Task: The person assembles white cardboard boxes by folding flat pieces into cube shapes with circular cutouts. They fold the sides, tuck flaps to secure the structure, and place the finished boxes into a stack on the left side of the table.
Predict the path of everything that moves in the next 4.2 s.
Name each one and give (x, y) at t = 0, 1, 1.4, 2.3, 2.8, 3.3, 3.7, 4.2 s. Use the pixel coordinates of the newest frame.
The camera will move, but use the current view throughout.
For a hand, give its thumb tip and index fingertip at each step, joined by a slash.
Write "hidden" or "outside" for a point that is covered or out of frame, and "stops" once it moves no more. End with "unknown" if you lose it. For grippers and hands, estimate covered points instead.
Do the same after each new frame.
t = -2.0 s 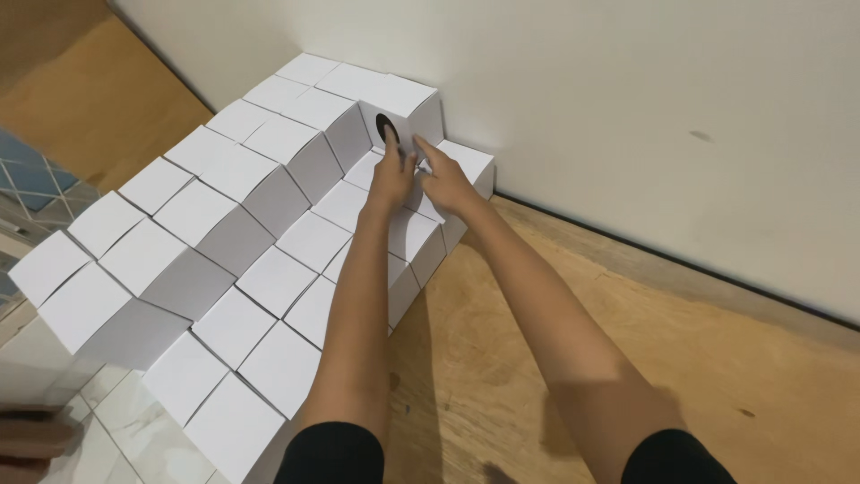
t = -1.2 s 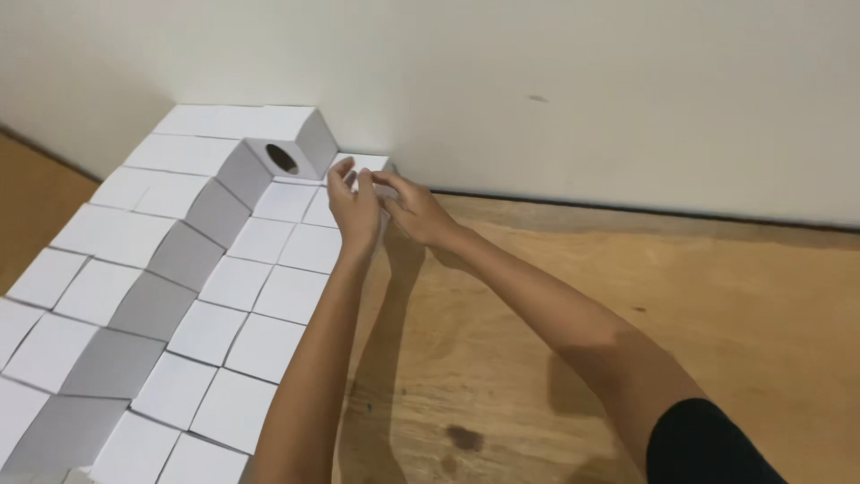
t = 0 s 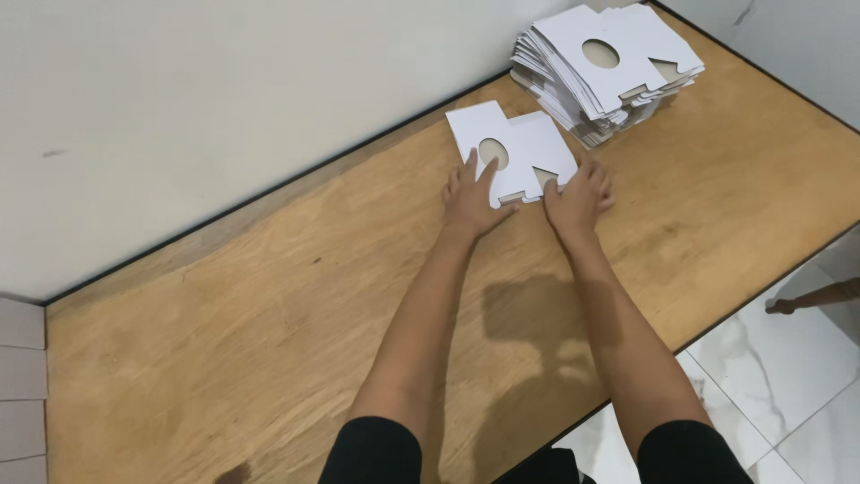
white cardboard box with round cutout: (512, 153) (438, 146) (295, 230) (267, 250) (257, 253) (259, 258) (246, 266) (257, 263)
left hand: (522, 207)/(496, 161) (457, 203)/(425, 175) (308, 283)/(305, 257) (284, 303)/(283, 277) (283, 306)/(278, 280) (292, 307)/(275, 291) (257, 326)/(269, 292) (308, 308)/(281, 293)
right hand: (553, 183)/(580, 155) (499, 180)/(512, 153) (376, 239)/(384, 211) (352, 264)/(362, 238) (349, 268)/(347, 235) (345, 282)/(349, 290) (323, 305)/(323, 260) (348, 272)/(339, 255)

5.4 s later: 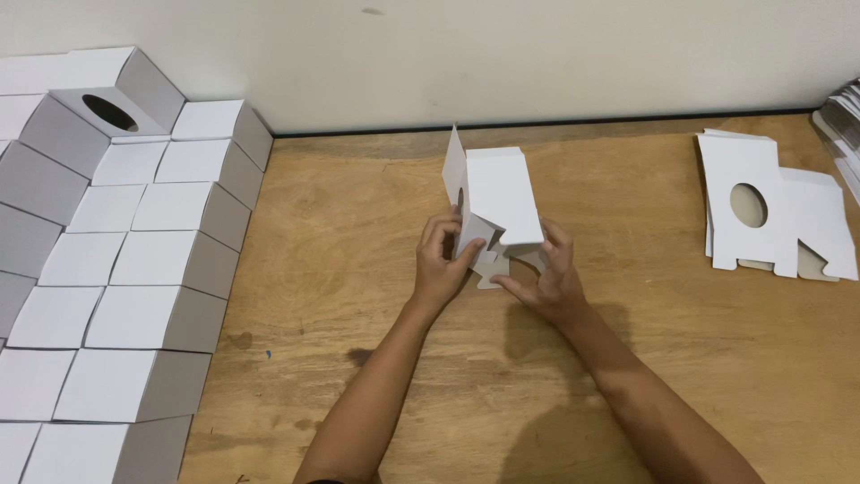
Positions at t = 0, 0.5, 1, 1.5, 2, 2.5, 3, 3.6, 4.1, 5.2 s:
white cardboard box with round cutout: (493, 204) (486, 201) (478, 204) (481, 206) (483, 207) (482, 207) (483, 210) (481, 209) (477, 207) (473, 205)
left hand: (484, 240)/(464, 235) (494, 248)/(465, 232) (477, 240)/(466, 220) (488, 252)/(476, 233) (491, 254)/(481, 237) (492, 255)/(481, 238) (493, 255)/(481, 235) (486, 253)/(475, 237) (485, 248)/(472, 233) (480, 247)/(467, 237)
right hand: (493, 275)/(543, 236) (499, 271)/(510, 240) (521, 252)/(518, 255) (520, 254)/(524, 252) (521, 250)/(529, 248) (520, 253)/(524, 254) (524, 258)/(521, 258) (521, 260)/(515, 255) (521, 260)/(511, 249) (516, 261)/(509, 251)

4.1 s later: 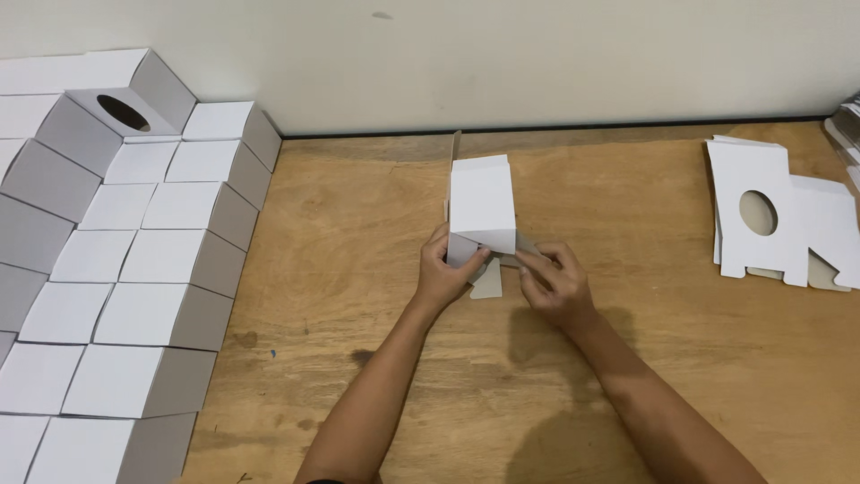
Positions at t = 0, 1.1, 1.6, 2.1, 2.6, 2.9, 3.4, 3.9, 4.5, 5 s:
white cardboard box with round cutout: (482, 211) (479, 209) (477, 209) (473, 208) (492, 199) (493, 197) (489, 196) stops
right hand: (525, 264)/(516, 254) (521, 266)/(514, 255) (521, 266)/(512, 254) (513, 270)/(507, 250) (520, 264)/(519, 242) (526, 280)/(524, 247) (531, 256)/(525, 268) (510, 268)/(513, 262) (514, 263)/(516, 263) (508, 271)/(513, 265)

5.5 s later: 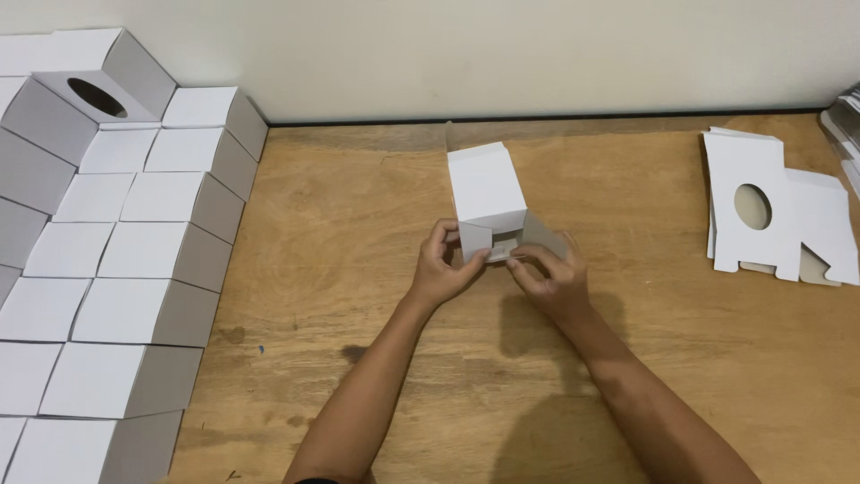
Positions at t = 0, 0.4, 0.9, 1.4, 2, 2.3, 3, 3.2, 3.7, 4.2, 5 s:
left hand: (488, 254)/(470, 230) (497, 271)/(479, 229) (495, 263)/(482, 235) (497, 263)/(482, 241) (491, 261)/(478, 240) (489, 265)/(479, 245) (488, 267)/(476, 251) (486, 266)/(475, 251) (485, 257)/(473, 232) (481, 248)/(476, 240) (478, 244)/(469, 234)
right hand: (508, 254)/(514, 256) (509, 257)/(520, 263) (510, 256)/(518, 264) (510, 262)/(515, 269) (508, 270)/(510, 266) (506, 272)/(507, 268) (515, 262)/(505, 265) (516, 259)/(505, 264) (510, 260)/(504, 249) (517, 252)/(515, 257) (514, 278)/(520, 237)

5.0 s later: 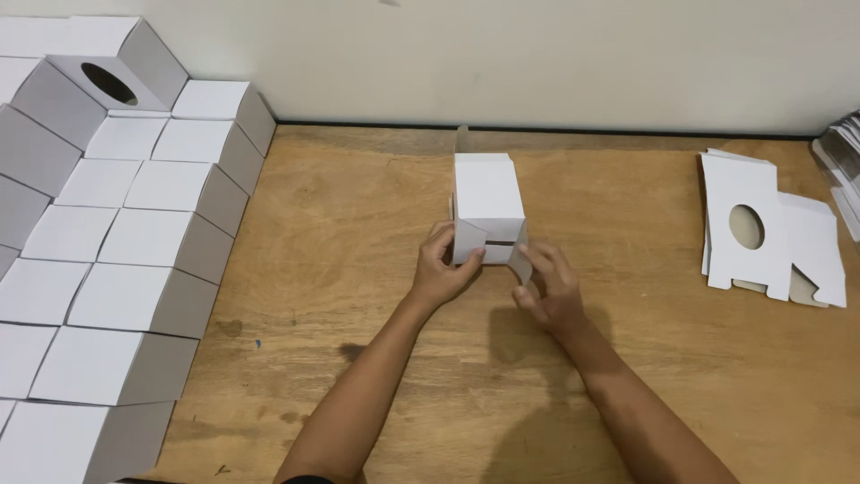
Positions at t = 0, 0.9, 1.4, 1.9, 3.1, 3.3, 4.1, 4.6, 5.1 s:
white cardboard box with round cutout: (488, 206) (496, 213) (495, 212) (495, 214) (495, 219) (494, 219) (499, 220) stops
left hand: (482, 249)/(474, 239) (498, 273)/(488, 246) (498, 275)/(487, 249) (501, 277)/(482, 259) (496, 271)/(478, 256) (496, 275)/(481, 257) (495, 271)/(484, 253) (498, 268)/(491, 252) (498, 267)/(492, 249)
right hand: (516, 284)/(523, 244) (496, 283)/(523, 232) (497, 278)/(537, 222) (495, 281)/(541, 220) (501, 282)/(529, 236) (502, 285)/(529, 235) (502, 283)/(531, 241) (503, 280)/(533, 238) (505, 276)/(536, 238)

